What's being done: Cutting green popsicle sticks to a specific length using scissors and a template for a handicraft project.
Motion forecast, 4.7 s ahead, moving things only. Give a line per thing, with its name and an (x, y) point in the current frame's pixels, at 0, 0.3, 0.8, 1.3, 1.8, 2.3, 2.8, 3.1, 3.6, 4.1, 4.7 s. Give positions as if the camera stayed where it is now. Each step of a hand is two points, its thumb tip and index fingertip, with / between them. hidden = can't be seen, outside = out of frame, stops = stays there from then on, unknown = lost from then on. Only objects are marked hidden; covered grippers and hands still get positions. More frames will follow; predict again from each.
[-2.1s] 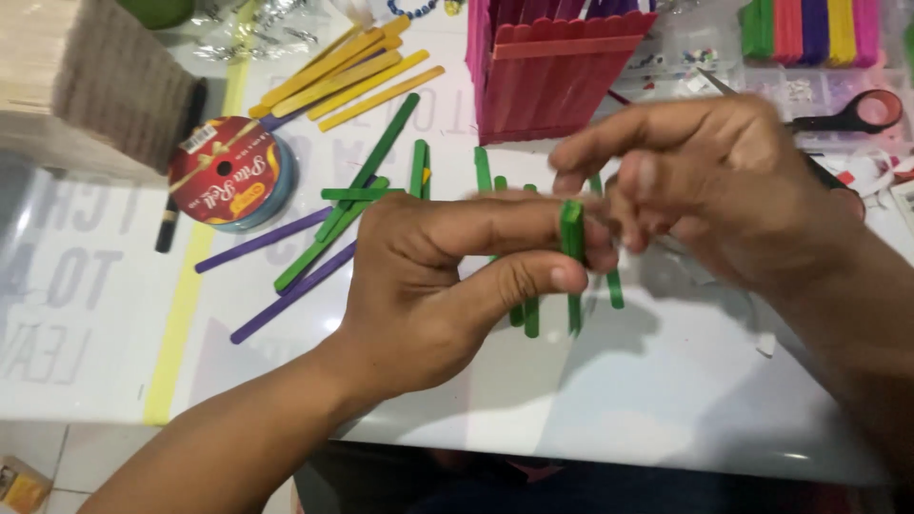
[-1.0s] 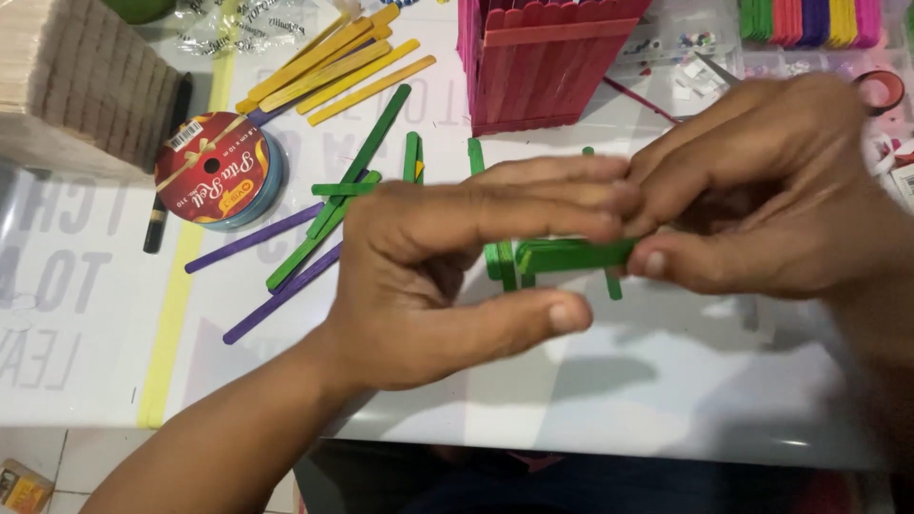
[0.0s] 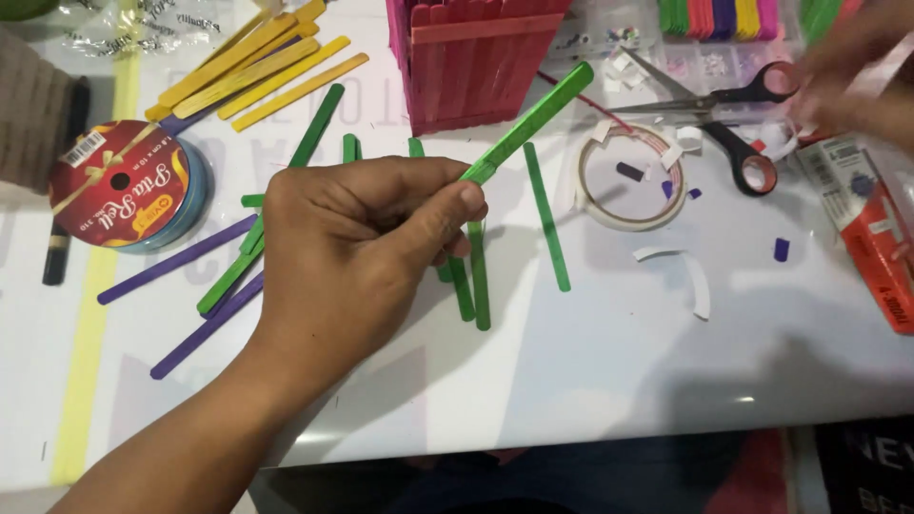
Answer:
bundle of green popsicle sticks: (507, 146) (531, 160) (532, 159) (559, 177) (555, 173) (529, 123) (542, 133) (576, 183) (555, 180) (543, 188) (559, 189)
black scissors with red-lined handles: (703, 106) (703, 106) (703, 106) (702, 112) (721, 110) (834, 98) (636, 257) (592, 251) (529, 262) (515, 272) (562, 262)
left hand: (477, 193)/(481, 186) (490, 204)/(495, 203) (491, 204)/(500, 202) (496, 208)/(499, 192) (490, 208)/(492, 185) (482, 187)/(496, 182) (481, 196)/(492, 188) (503, 232)/(514, 220) (504, 230)/(514, 223) (503, 230)/(514, 230) (514, 233)/(522, 229)
right hand: (778, 132)/(763, 113) (744, 181)/(750, 136) (744, 197)/(753, 103) (759, 166)/(753, 86) (787, 140)/(783, 108) (831, 157)/(742, 121) (639, 388)/(624, 275) (608, 396)/(597, 249) (632, 398)/(546, 284) (633, 408)/(556, 312) (610, 376)/(594, 325)

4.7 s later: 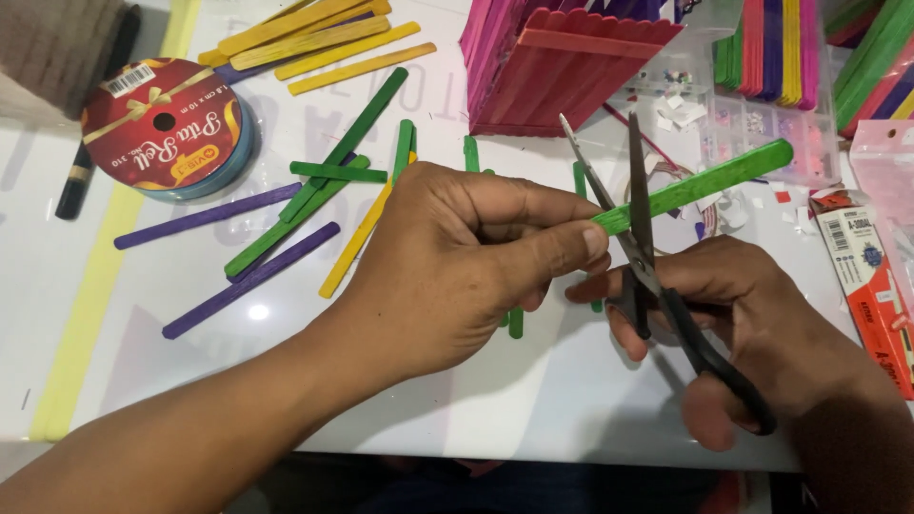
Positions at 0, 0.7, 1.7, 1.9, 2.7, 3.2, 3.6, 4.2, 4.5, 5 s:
bundle of green popsicle sticks: (654, 203) (644, 212) (650, 222) (651, 224) (645, 244) (644, 250) (646, 251) (641, 252) stops
black scissors with red-lined handles: (646, 274) (639, 275) (643, 283) (644, 287) (646, 304) (644, 311) (648, 311) (641, 309) stops
left hand: (602, 238)/(601, 236) (597, 241)/(605, 241) (603, 249)/(613, 253) (602, 250)/(610, 251) (604, 268)/(617, 289) (605, 273)/(625, 285) stops
right hand: (656, 394)/(630, 344) (695, 439)/(646, 353) (668, 446)/(606, 322) (633, 442)/(616, 330) (606, 424)/(617, 345) (592, 413)/(610, 345) (600, 407)/(624, 358) (588, 389)/(599, 341) (598, 407)/(644, 327) (585, 405)/(594, 342)

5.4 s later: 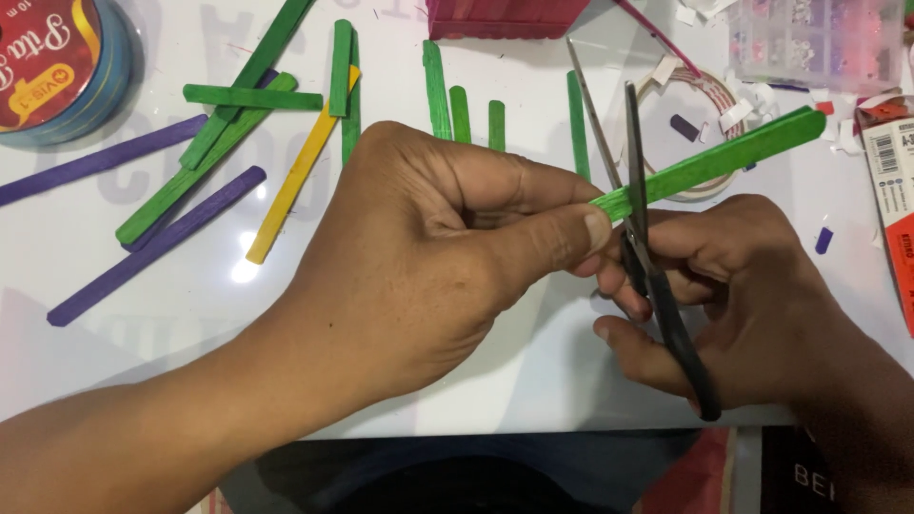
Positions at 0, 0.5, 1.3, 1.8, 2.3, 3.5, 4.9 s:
bundle of green popsicle sticks: (664, 183) (664, 184) (663, 171) (659, 172) (666, 173) (622, 201) outside
black scissors with red-lined handles: (640, 250) (638, 248) (641, 241) (636, 241) (642, 244) (615, 280) (837, 118)
left hand: (612, 224)/(632, 235) (608, 224)/(626, 232) (603, 208)/(605, 244) (598, 208)/(605, 238) (602, 211)/(604, 245) (619, 205)/(617, 238) outside
right hand: (596, 332)/(606, 305) (592, 325)/(600, 301) (591, 343)/(613, 309) (593, 319)/(613, 303) (589, 363)/(593, 292) (580, 338)/(616, 331) (821, 210)/(855, 193)

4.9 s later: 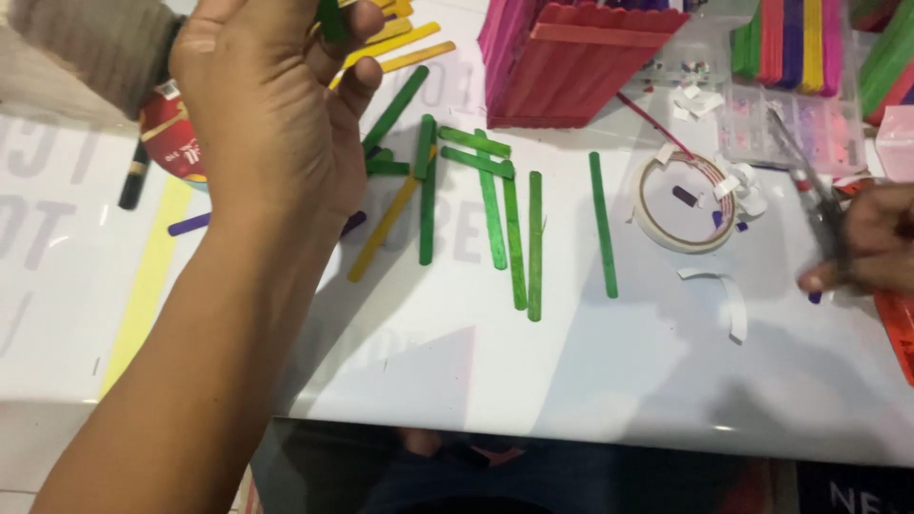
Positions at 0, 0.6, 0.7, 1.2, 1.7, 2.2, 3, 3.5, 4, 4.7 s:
bundle of green popsicle sticks: (330, 20) (448, 31) (458, 43) (480, 44) (595, 245) (582, 171) (591, 189) (601, 202) (572, 181) (593, 213)
short green stick pieces: (476, 151) (476, 151) (474, 153) (490, 180) (614, 255) (620, 164) (602, 195) (615, 200) (578, 184) (599, 214)
left hand: outside (453, 20)/(467, 17) (463, 29)/(478, 22) (484, 42)/(500, 30) (600, 249)/(602, 243) (584, 184)/(592, 163) (586, 198)/(598, 190) (596, 212)/(615, 192) (589, 193)/(579, 142) (618, 220)/(613, 183)
right hand: (816, 277)/(844, 263) (512, 185)/(516, 155) (504, 185)/(510, 154) (537, 187)/(531, 190) (638, 263)/(648, 263) (614, 184)/(621, 146) (614, 170)/(632, 148) (620, 169)/(639, 153) (559, 290)/(589, 116) (552, 266)/(593, 132)

